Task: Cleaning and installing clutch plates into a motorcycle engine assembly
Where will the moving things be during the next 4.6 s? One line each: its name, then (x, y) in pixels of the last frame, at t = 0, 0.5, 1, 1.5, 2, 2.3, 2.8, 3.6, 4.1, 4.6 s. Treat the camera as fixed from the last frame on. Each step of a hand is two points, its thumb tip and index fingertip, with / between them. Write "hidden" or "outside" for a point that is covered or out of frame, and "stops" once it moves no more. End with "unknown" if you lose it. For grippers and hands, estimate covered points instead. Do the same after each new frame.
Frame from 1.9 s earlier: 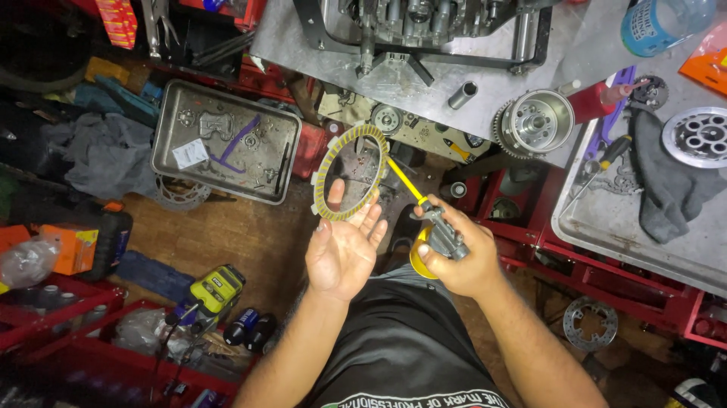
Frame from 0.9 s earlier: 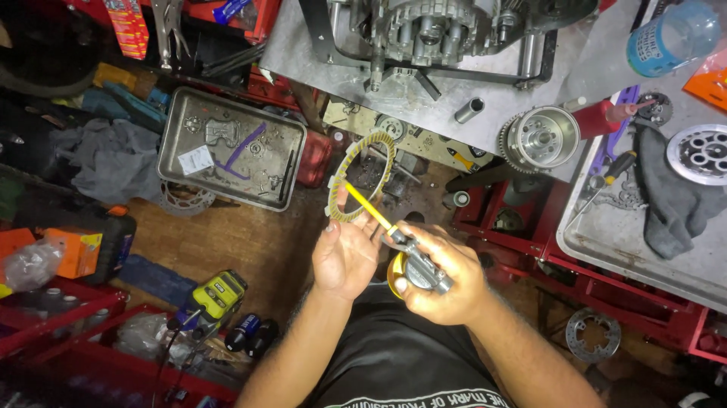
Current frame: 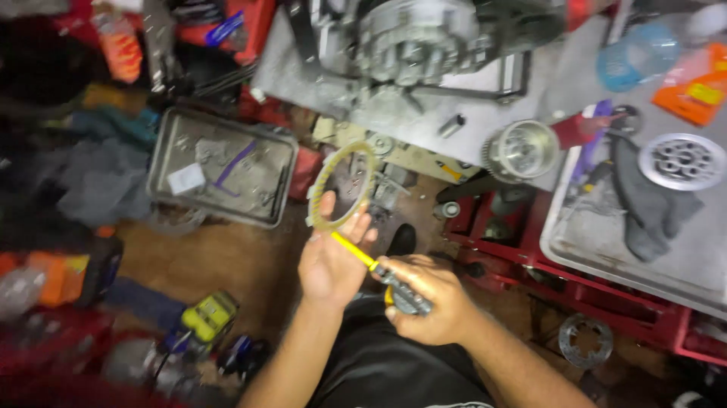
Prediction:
yellow clutch friction plate: (342, 187) (339, 183) (359, 174) (418, 154) (411, 109) (405, 73) (409, 73) (409, 61) stops
yellow pump oil can: (400, 295) (493, 192) (478, 139) stops
gray wiping rag: (645, 210) (645, 210) (645, 210) (645, 210) (645, 210) (645, 210) (645, 210) (645, 210) (645, 210) (644, 195)
left hand: (320, 236)/(329, 199) (316, 235)/(284, 185) (352, 229)/(299, 188) (396, 210)/(368, 157) (377, 145)/(371, 100) (372, 109)/(347, 62) (371, 124)/(347, 80) (390, 134)/(339, 67) (381, 137)/(340, 62) (322, 144)/(345, 134)
right hand: (389, 306)/(383, 265) (485, 189)/(530, 152) (458, 148)/(504, 104) (465, 139)/(459, 128) (466, 122)/(465, 114) (466, 97)/(468, 93) (469, 87)/(470, 82) (450, 100)/(467, 73) (440, 105)/(461, 73) (627, 208)/(642, 209)

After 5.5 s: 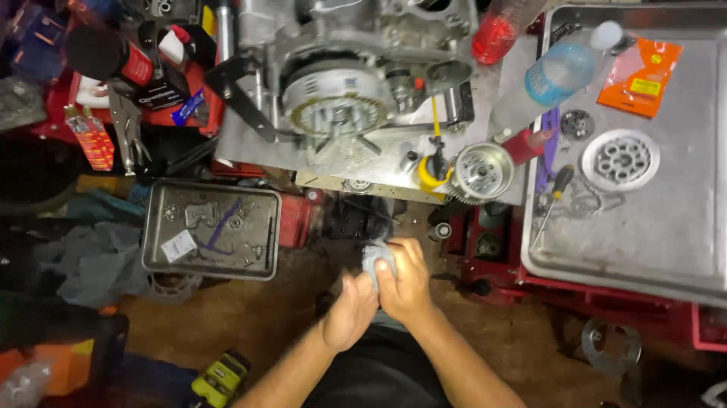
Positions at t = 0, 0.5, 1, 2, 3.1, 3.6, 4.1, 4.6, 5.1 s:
gray wiping rag: (377, 260) (306, 294) (343, 266) (431, 226) (303, 238) (282, 226) (317, 215) (398, 245) (583, 258)
left hand: (346, 278)/(399, 255) (224, 315)/(288, 302) (263, 336)/(307, 263) (413, 279)/(413, 213) (313, 244)/(317, 257) (294, 236)/(292, 241) (321, 226)/(321, 234) (365, 237)/(387, 254) (307, 222)/(312, 210)
right hand: (382, 264)/(380, 249) (318, 282)/(312, 280) (365, 254)/(360, 242) (436, 204)/(429, 206) (295, 237)/(305, 228) (277, 260)/(264, 245) (323, 239)/(330, 223) (417, 220)/(409, 234) (607, 247)/(622, 243)

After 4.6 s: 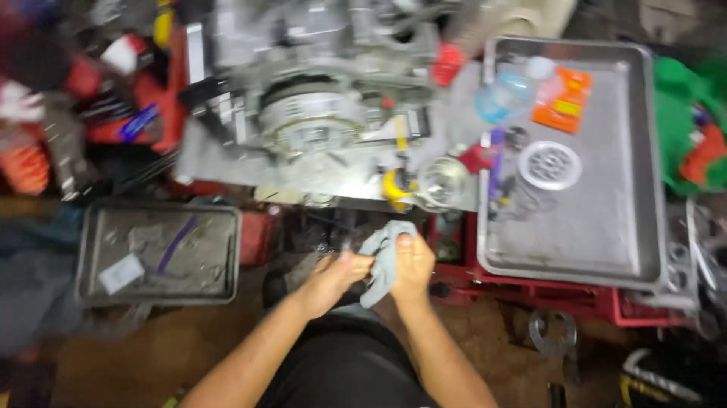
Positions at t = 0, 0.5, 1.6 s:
gray wiping rag: (384, 258) (540, 258) (550, 235)
left hand: (352, 253)/(373, 267) (292, 241)/(295, 228) (274, 239)/(263, 219)
right hand: (400, 233)/(393, 247) (559, 247)/(570, 243) (553, 255)/(566, 251)

